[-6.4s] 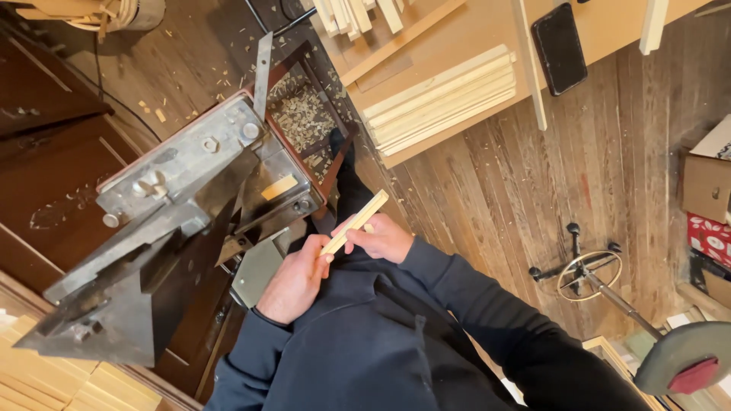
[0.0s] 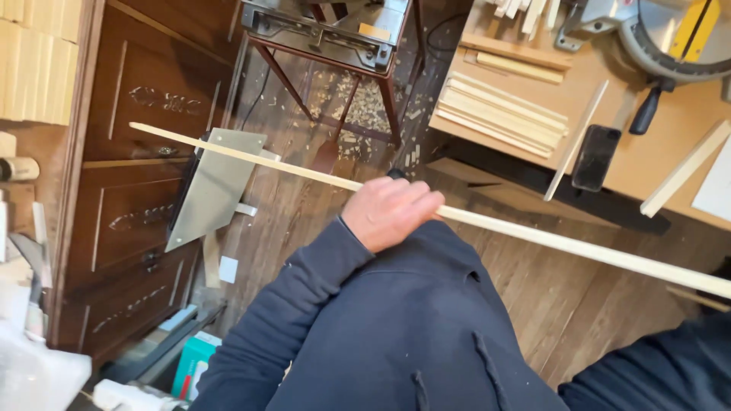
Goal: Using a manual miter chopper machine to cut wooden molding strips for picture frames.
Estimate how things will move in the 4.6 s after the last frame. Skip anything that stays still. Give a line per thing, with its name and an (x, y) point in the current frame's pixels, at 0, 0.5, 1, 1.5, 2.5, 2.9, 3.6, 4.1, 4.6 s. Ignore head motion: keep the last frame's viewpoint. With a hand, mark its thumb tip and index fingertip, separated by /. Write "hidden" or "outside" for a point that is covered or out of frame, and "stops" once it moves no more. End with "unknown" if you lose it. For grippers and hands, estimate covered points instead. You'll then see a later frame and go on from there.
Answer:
long wooden molding strip: (440, 211) (358, 126) (318, 94) (299, 71) (384, 31) (377, 7) outside outside outside
left hand: (433, 215)/(428, 208) (349, 132)/(328, 125) (217, 52)/(205, 56) (156, 31)/(138, 24) outside outside outside outside outside

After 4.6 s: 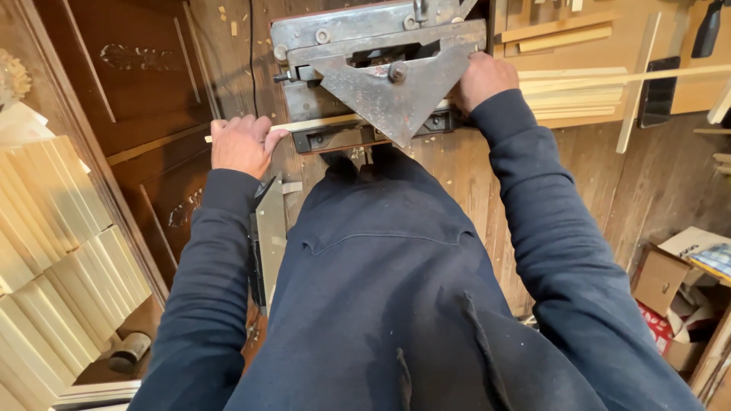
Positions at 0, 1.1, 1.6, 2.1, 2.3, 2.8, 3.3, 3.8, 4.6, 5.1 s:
long wooden molding strip: (457, 100) (505, 89) (515, 92) (494, 105) (486, 114) (497, 106) (485, 96) (471, 104) (427, 111) (423, 108)
medium-length wooden strip: (638, 82) (638, 82) (638, 82) (638, 82) (638, 82) (656, 88) (619, 169) (507, 100) (398, 105) (386, 106)
left hand: (286, 130)/(264, 136) (287, 127)/(271, 132) (270, 138)/(270, 133) (285, 130)/(284, 120) (288, 124)/(288, 114) (287, 124)/(286, 113) (308, 117)/(306, 117) (307, 115)/(301, 120) (296, 106)/(300, 104) (305, 112)/(306, 113)
right hand: (456, 80)/(463, 73) (475, 194)/(472, 204) (556, 101)/(558, 94) (602, 95)/(615, 94) (639, 128)/(649, 120) (650, 145)/(660, 146) (671, 214)/(673, 211) (561, 104)/(560, 100) (470, 112)/(461, 99) (447, 109)/(442, 92)

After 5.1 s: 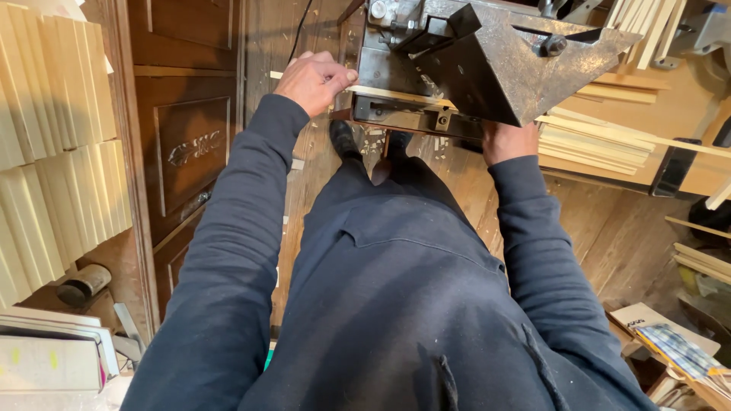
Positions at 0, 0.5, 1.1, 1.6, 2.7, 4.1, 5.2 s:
long wooden molding strip: (468, 108) (456, 106) (440, 105) (429, 103) (451, 107) (456, 110) (567, 117)
medium-length wooden strip: (423, 99) (424, 100) (407, 100) (395, 98) (414, 103) (419, 103) (435, 94)
left hand: (352, 77)/(349, 80) (404, 102)/(391, 102) (370, 94)/(377, 94) (383, 98)/(378, 100) (386, 104)/(387, 100) (384, 96)/(388, 95) (387, 95)/(395, 90)
right hand: (489, 117)/(489, 99) (478, 111)/(477, 89) (448, 107)/(454, 94) (421, 111)/(422, 95) (465, 127)/(471, 115) (465, 135)/(465, 110) (579, 125)/(577, 123)

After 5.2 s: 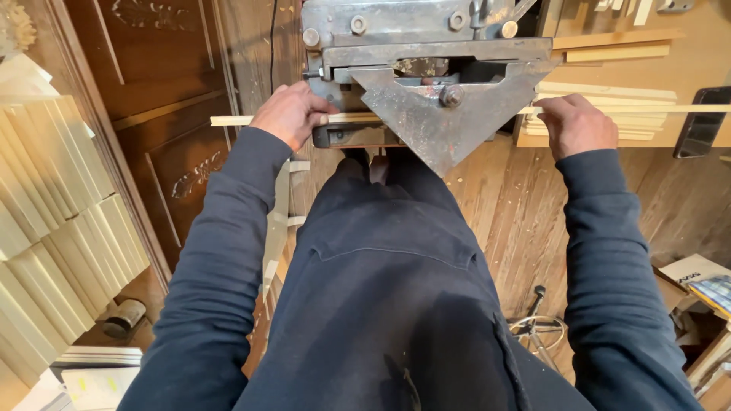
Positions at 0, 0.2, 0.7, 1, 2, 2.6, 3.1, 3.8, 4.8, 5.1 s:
long wooden molding strip: (520, 111) (530, 111) (520, 114) (515, 120) (397, 121) (395, 118) (395, 117) (391, 114) (388, 110) (388, 107)
medium-length wooden strip: (360, 118) (358, 117) (349, 117) (335, 122) (295, 128) (324, 98) (301, 106) (270, 115) (284, 115) (287, 112)
left hand: (324, 119)/(333, 111) (323, 117)/(331, 109) (307, 123)/(322, 112) (309, 124)/(325, 114) (276, 126)/(278, 121) (323, 103)/(318, 83) (333, 106)/(332, 100) (334, 101)/(330, 99) (331, 109)/(334, 106) (327, 108)/(339, 104)
right hand: (543, 113)/(541, 110) (547, 133)/(554, 125) (351, 161)/(364, 105) (350, 164)/(359, 109) (352, 168)/(355, 109) (356, 161)/(362, 106) (357, 160)/(362, 106) (358, 155)/(363, 98) (364, 163)/(372, 114) (403, 184)/(404, 156)

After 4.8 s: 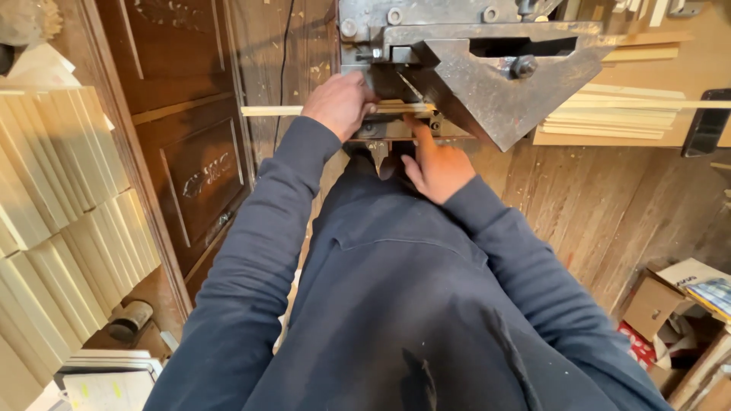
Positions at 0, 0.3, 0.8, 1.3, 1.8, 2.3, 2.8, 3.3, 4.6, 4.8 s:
short wooden strip: hidden hidden hidden hidden (566, 117) (551, 136) (550, 137) (557, 129) hidden hidden
long wooden molding strip: (428, 107) (428, 104) (419, 107) (415, 106) (587, 102) (574, 103) (573, 104) (558, 102) (405, 110) (391, 114)
left hand: (373, 106)/(374, 103) (368, 105)/(378, 102) (369, 109)/(377, 104) (371, 108)/(375, 103) (375, 109)/(388, 103) (380, 112)/(383, 110) (381, 111)/(393, 106) (375, 114)/(388, 109) (373, 113)/(389, 104) (358, 123)/(357, 111)
right hand: (406, 159)/(417, 110) (442, 180)/(441, 153) (489, 156)/(495, 151) (475, 149)/(478, 132) (594, 94)/(572, 102) (600, 92)/(570, 98) (600, 94)/(571, 99) (602, 92)/(569, 96) (390, 144)/(417, 94) (396, 145)/(419, 98)

